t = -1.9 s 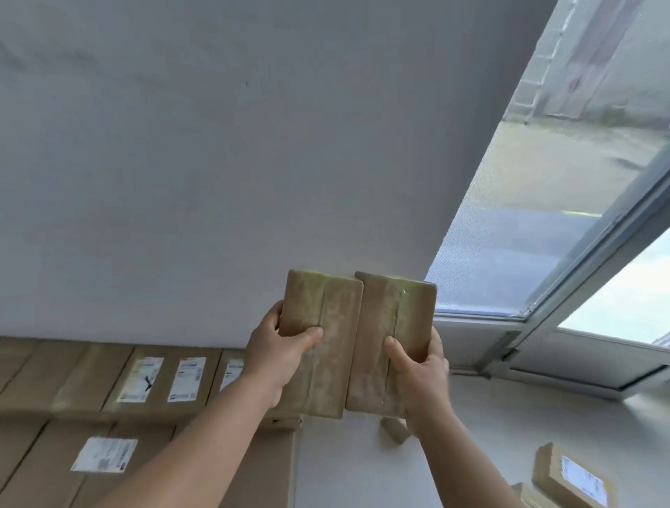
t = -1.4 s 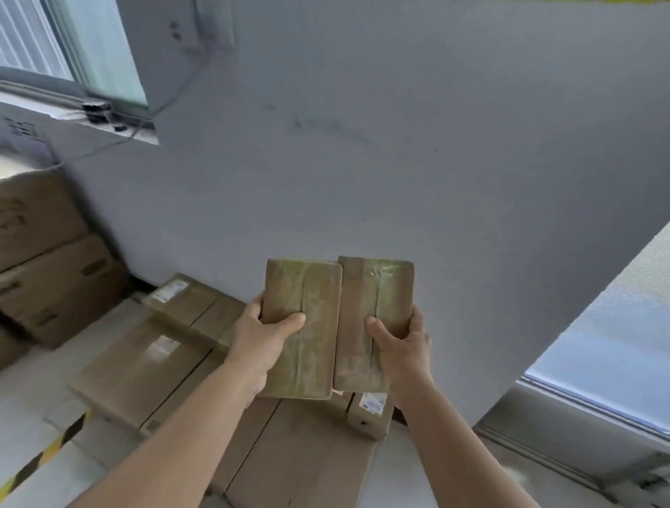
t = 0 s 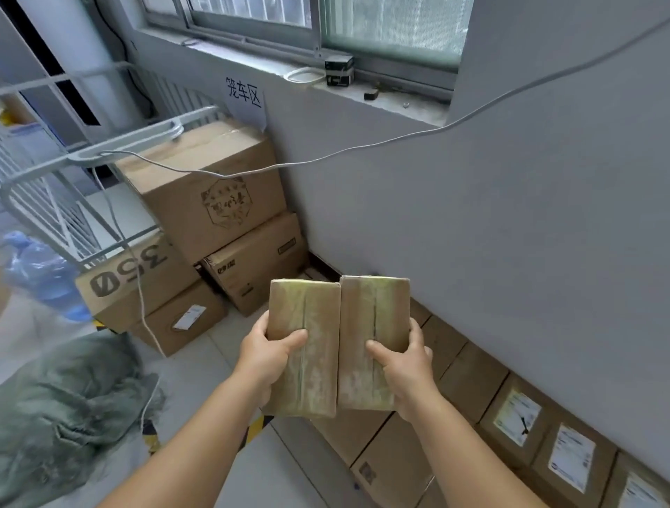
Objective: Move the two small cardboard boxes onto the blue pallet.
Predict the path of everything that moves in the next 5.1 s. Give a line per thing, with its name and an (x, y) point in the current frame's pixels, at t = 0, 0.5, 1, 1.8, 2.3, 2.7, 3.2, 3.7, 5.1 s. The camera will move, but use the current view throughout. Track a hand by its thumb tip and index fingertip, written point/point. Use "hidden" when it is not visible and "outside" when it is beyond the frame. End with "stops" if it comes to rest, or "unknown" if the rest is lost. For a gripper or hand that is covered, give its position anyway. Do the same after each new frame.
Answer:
small cardboard box with shipping label: (303, 348) (317, 342) (317, 347) (323, 345) (330, 344) (332, 335) (331, 328) (332, 316) hidden
small cardboard box with shipping label: (374, 342) (361, 351) (344, 358) (357, 355) (356, 357) (356, 351) (353, 346) (361, 325) hidden
left hand: (306, 330)/(288, 308) (324, 331)/(317, 321) (327, 346)/(320, 335) (326, 359)/(326, 343) (316, 370)/(314, 338) (316, 357)/(318, 331) (329, 355)/(326, 331) (382, 349)/(383, 323) unknown
right hand: (370, 339)/(407, 312) (361, 358)/(398, 353) (345, 369)/(379, 374) (342, 374)/(367, 368) (343, 388)/(379, 384) (353, 386)/(382, 378) (352, 369)/(381, 365) (400, 368)/(436, 366) unknown

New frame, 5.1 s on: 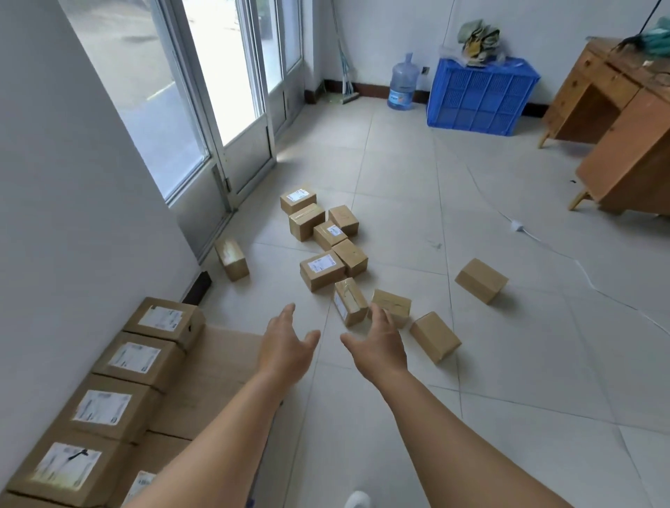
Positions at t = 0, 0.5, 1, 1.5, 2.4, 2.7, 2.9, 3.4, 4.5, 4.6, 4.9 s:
small cardboard box with scribbled label: (231, 259) (231, 259) (231, 259) (231, 259) (231, 259) (231, 259) (231, 259) (231, 259) (258, 274) (261, 272) (261, 269)
small cardboard box with white label: (322, 270) (322, 270) (322, 270) (322, 270) (322, 270) (322, 258) (309, 251) (279, 244) stops
left hand: (316, 328)/(289, 300) (329, 250)/(308, 236) (310, 211)/(290, 203) (291, 207)/(270, 204) (300, 241)/(289, 235) (311, 259)/(307, 257) (299, 260)/(295, 260) (251, 253)/(230, 245) (254, 269)/(249, 268) (254, 267)/(250, 265) (259, 260)/(252, 260)
right hand: (343, 332)/(371, 301) (362, 249)/(382, 233) (340, 206)/(355, 196) (317, 206)/(329, 200) (315, 253)/(329, 250) (320, 265)/(339, 268) (305, 259)/(319, 253) (284, 256)/(289, 243) (285, 255)/(295, 241) (283, 253)/(295, 242) (283, 251)/(291, 246)

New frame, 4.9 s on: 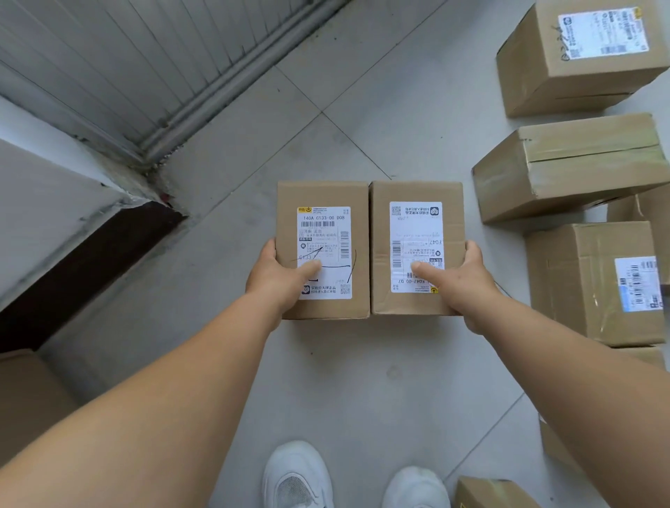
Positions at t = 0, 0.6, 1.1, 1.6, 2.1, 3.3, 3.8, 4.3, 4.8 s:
small cardboard box with scribbled label: (323, 250) (312, 203) hidden hidden hidden hidden hidden hidden hidden
small cardboard box with white label: (418, 248) (464, 196) hidden hidden hidden hidden hidden hidden outside
left hand: (316, 261)/(299, 242) (313, 217)/(239, 165) unknown
right hand: (410, 266)/(446, 246) (467, 225)/(532, 172) unknown

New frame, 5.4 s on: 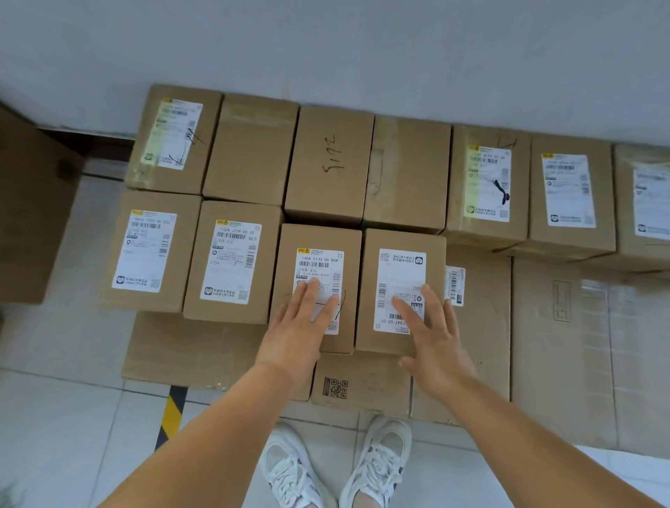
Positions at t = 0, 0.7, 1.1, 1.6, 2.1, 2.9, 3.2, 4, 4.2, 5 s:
small cardboard box with scribbled label: (317, 288) (378, 339) stops
small cardboard box with white label: (401, 292) (456, 318) stops
left hand: (314, 338)/(333, 284) (376, 305)/(351, 232) outside/(603, 113) unknown
right hand: (407, 353)/(397, 292) (412, 323)/(435, 260) outside unknown

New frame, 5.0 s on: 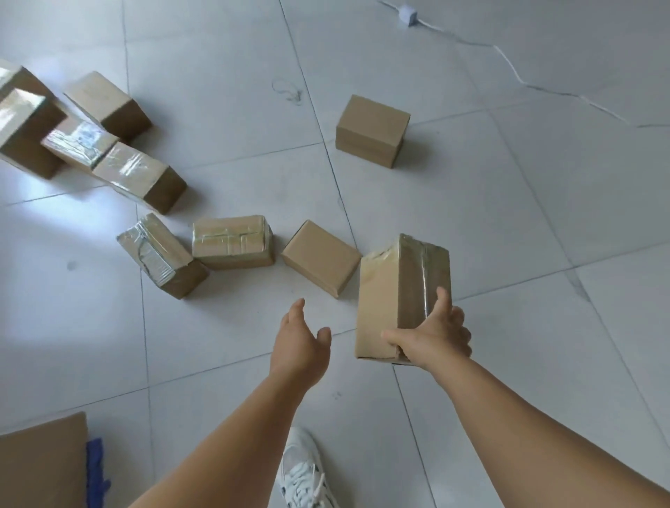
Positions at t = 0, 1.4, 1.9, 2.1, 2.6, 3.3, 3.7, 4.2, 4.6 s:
small plain cardboard box: (321, 258) (316, 254) (274, 207) (204, 193) outside hidden hidden outside outside
small cardboard box with taped end: (403, 300) (354, 216) (332, 157) (281, 131) outside hidden hidden outside outside
left hand: (321, 322)/(296, 293) (317, 251)/(301, 252) (262, 199)/(238, 198) (178, 180)/(147, 183) outside unknown
right hand: (387, 334)/(440, 288) (360, 218)/(360, 203) (340, 160)/(343, 141) (291, 135)/(296, 111) outside unknown

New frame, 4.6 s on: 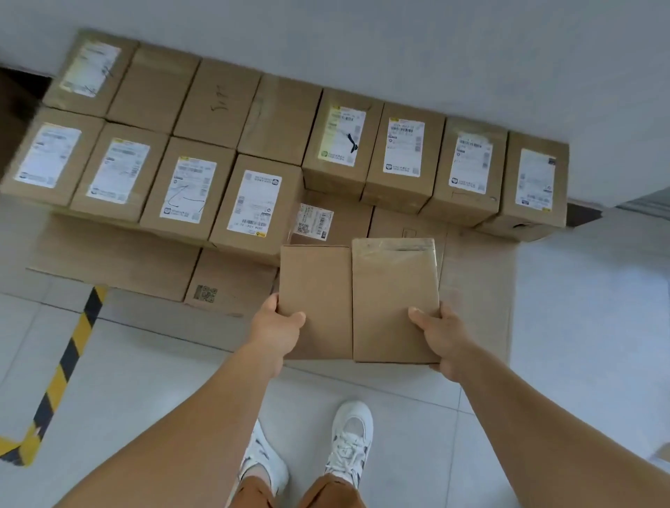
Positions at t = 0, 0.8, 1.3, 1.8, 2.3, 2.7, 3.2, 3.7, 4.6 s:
small plain cardboard box: (316, 302) (325, 302) (323, 324) (217, 311) (103, 258) (100, 243) (75, 252) stops
small cardboard box with taped end: (396, 301) (393, 298) (393, 298) (393, 298) (393, 298) (393, 298) (393, 298) (391, 299) (330, 232)
left hand: (299, 315)/(291, 296) (315, 285)/(310, 242) (298, 288)/(298, 262) (134, 299)/(129, 281) (17, 258)/outside (30, 249)/outside (102, 237)/(83, 218) (336, 285)/(323, 270) (301, 257)/(320, 217)
right hand: (407, 311)/(416, 300) (333, 325)/(330, 344) (322, 334)/(327, 347) (210, 308)/(232, 301) (57, 264)/(108, 254) (48, 253)/(97, 242) (122, 230)/(156, 226) (361, 276)/(397, 262) (340, 264)/(350, 243)

